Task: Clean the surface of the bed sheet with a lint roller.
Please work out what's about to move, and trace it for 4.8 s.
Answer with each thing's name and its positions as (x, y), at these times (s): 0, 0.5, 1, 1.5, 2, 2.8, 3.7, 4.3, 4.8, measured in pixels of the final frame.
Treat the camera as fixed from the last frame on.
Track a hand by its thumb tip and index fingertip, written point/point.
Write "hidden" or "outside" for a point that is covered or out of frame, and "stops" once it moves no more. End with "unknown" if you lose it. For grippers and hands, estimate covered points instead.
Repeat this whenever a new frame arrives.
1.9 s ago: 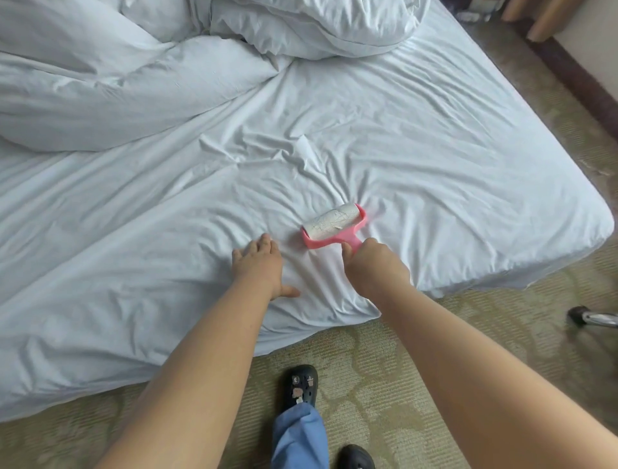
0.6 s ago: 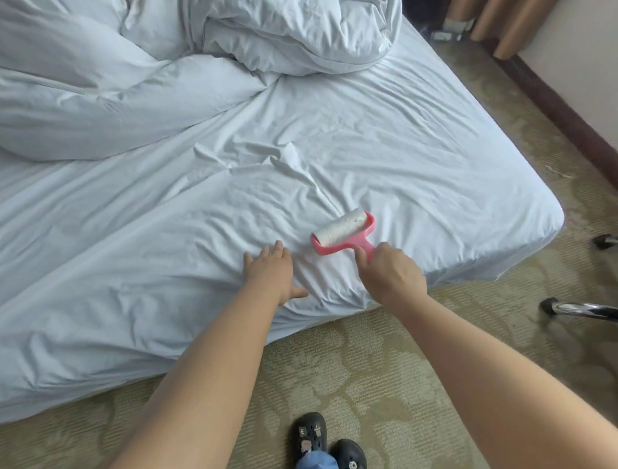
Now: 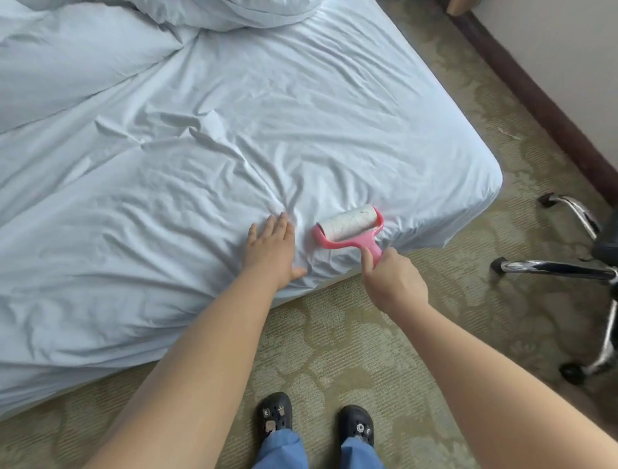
pink lint roller: (352, 232) (351, 214) (354, 204) (375, 182) (394, 236) (388, 179) (423, 202) (409, 211) (363, 200)
left hand: (306, 264)/(290, 212) (316, 266)/(293, 216) (321, 280)/(297, 229) (330, 273)/(306, 221) (343, 277)/(321, 230) (329, 262)/(316, 226) (337, 216)/(336, 215) (325, 200)/(324, 212) (323, 180)/(322, 187)
right hand: (365, 243)/(381, 261) (361, 226)/(375, 242) (369, 209)/(379, 232) (404, 188)/(412, 220) (411, 241)/(428, 255) (409, 181)/(425, 213) (441, 214)/(453, 234) (429, 223)/(449, 240) (383, 213)/(402, 225)

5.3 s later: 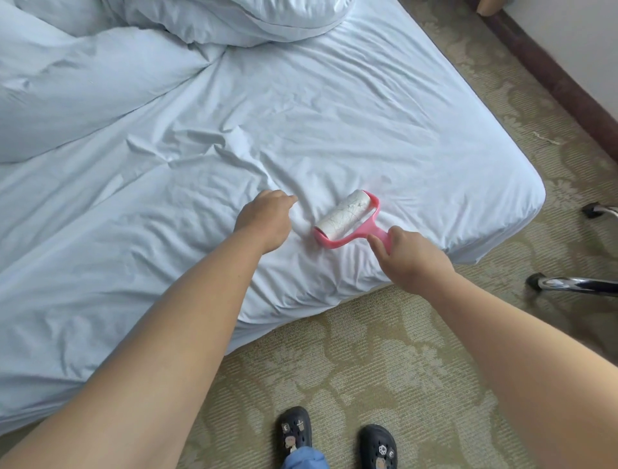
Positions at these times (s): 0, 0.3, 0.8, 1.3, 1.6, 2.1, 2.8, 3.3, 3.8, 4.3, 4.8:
pink lint roller: (351, 221) (335, 207) (326, 199) (351, 224) (306, 177) (257, 120) (294, 155) (358, 201) (243, 169) (154, 121) (173, 129)
left hand: (278, 205)/(292, 192) (278, 233)/(272, 207) (280, 259)/(266, 219) (294, 256)/(269, 219) (272, 224)/(246, 189) (248, 183)/(209, 147) (275, 215)/(255, 191) (284, 265)/(279, 257) (219, 219)/(184, 194) (167, 178)/(126, 148) (173, 198)/(138, 175)
right hand: (368, 232)/(391, 247) (346, 211)/(370, 225) (336, 205)/(358, 217) (364, 226)/(378, 234) (321, 176)/(340, 191) (266, 118)/(286, 135) (305, 157)/(324, 172) (380, 195)/(396, 208) (255, 166)/(277, 177) (163, 117)/(190, 130) (181, 125)/(210, 138)

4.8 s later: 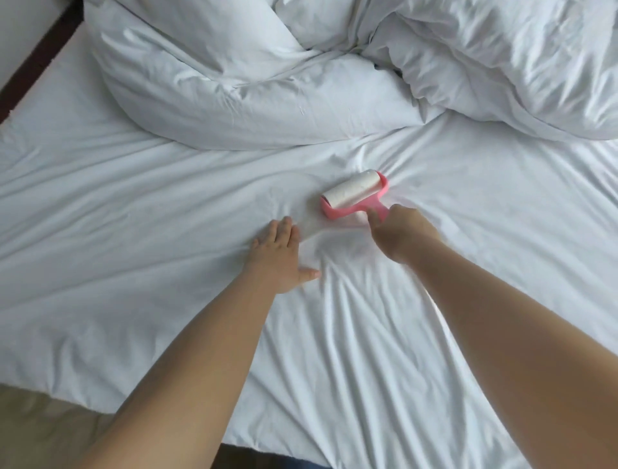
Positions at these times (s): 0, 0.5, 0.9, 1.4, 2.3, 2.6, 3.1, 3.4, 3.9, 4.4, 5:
pink lint roller: (356, 196) (353, 271) (283, 208) (256, 180) (321, 331) (277, 315) (175, 234) (139, 200) outside hidden hidden
left hand: (319, 268)/(293, 220) (274, 327)/(257, 314) (228, 255)/(219, 238) (221, 247)/(207, 234) (239, 393)/(232, 363) (206, 362)/(199, 342) (128, 276)/(127, 263) (97, 236)/(97, 229) outside outside unknown
right hand: (373, 203)/(388, 218) (376, 275)/(395, 284) (298, 212)/(317, 222) (269, 183)/(286, 201) (338, 337)/(375, 334) (295, 318)/(331, 328) (183, 232)/(217, 249) (145, 199)/(181, 218) outside/(61, 161) unknown

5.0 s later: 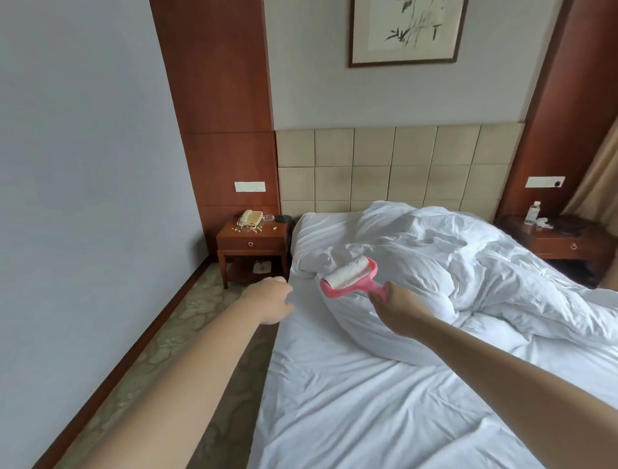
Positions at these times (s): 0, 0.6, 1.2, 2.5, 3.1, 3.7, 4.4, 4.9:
pink lint roller: (352, 279) (310, 246) (251, 216) (294, 207) (318, 230) (332, 244) (336, 225) (326, 239)
left hand: (293, 302)/(289, 288) (254, 265)/(258, 254) (208, 229)/(214, 224) (266, 212)/(270, 211) (294, 228)/(297, 229) (315, 237)/(318, 239) (314, 237)/(313, 239) (309, 240)/(310, 241)
right hand: (372, 288)/(385, 302) (324, 251)/(333, 267) (259, 221)/(263, 236) (300, 209)/(299, 215) (322, 231)/(322, 237) (334, 245)/(336, 251) (339, 227)/(340, 231) (328, 240)/(330, 244)

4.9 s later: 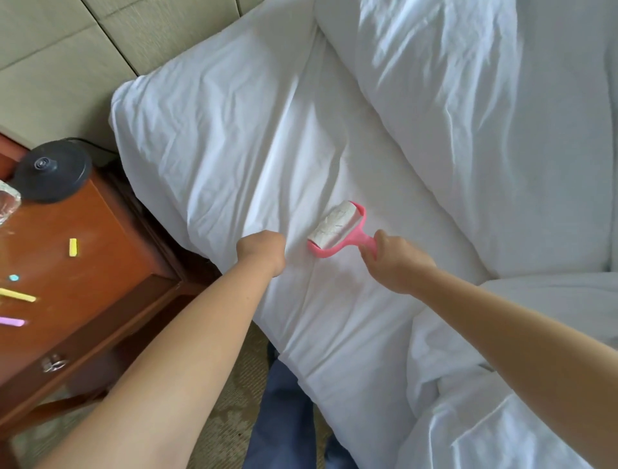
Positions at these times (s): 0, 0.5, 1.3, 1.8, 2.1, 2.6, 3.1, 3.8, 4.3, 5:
pink lint roller: (341, 231) (299, 198) (295, 192) (345, 244) (395, 241) (390, 240) (343, 185) (400, 252) (436, 260) (400, 259)
left hand: (267, 254)/(272, 256) (232, 215)/(236, 219) (241, 226)/(241, 223) (277, 277)/(282, 281) (304, 287)/(301, 293) (315, 250)/(314, 245) (294, 198)/(298, 181) (329, 263)/(323, 235) (334, 295)/(328, 265) (331, 270)/(325, 242)
right hand: (364, 241)/(380, 253) (319, 205)/(337, 218) (312, 200)/(328, 212) (366, 256)/(382, 267) (422, 253)/(440, 261) (411, 248)/(425, 252) (360, 195)/(373, 206) (420, 262)/(433, 267) (461, 273)/(473, 299) (422, 269)/(435, 274)

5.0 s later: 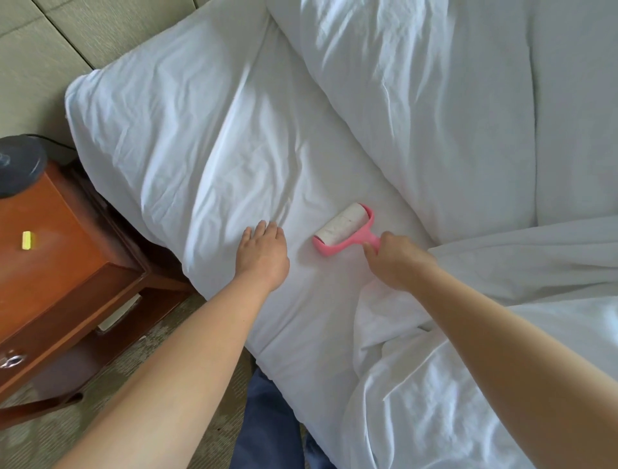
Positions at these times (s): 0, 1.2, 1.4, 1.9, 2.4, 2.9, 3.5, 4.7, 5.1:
pink lint roller: (348, 231) (269, 137) (258, 124) (256, 120) (302, 151) (367, 195) (391, 237) (346, 218) (331, 210)
left hand: (281, 246)/(276, 219) (215, 171)/(215, 148) (213, 159)/(214, 140) (196, 147)/(199, 146) (224, 163)/(221, 157) (297, 224)/(285, 219) (293, 256)/(293, 247) (290, 248)/(290, 252) (278, 254)/(278, 251)
right hand: (366, 239)/(383, 245) (282, 144)/(299, 156) (270, 130)/(288, 142) (272, 126)/(288, 138) (322, 156)/(338, 164) (390, 202)/(406, 204) (417, 241)/(435, 246) (367, 215)/(383, 211) (353, 211)/(368, 213)

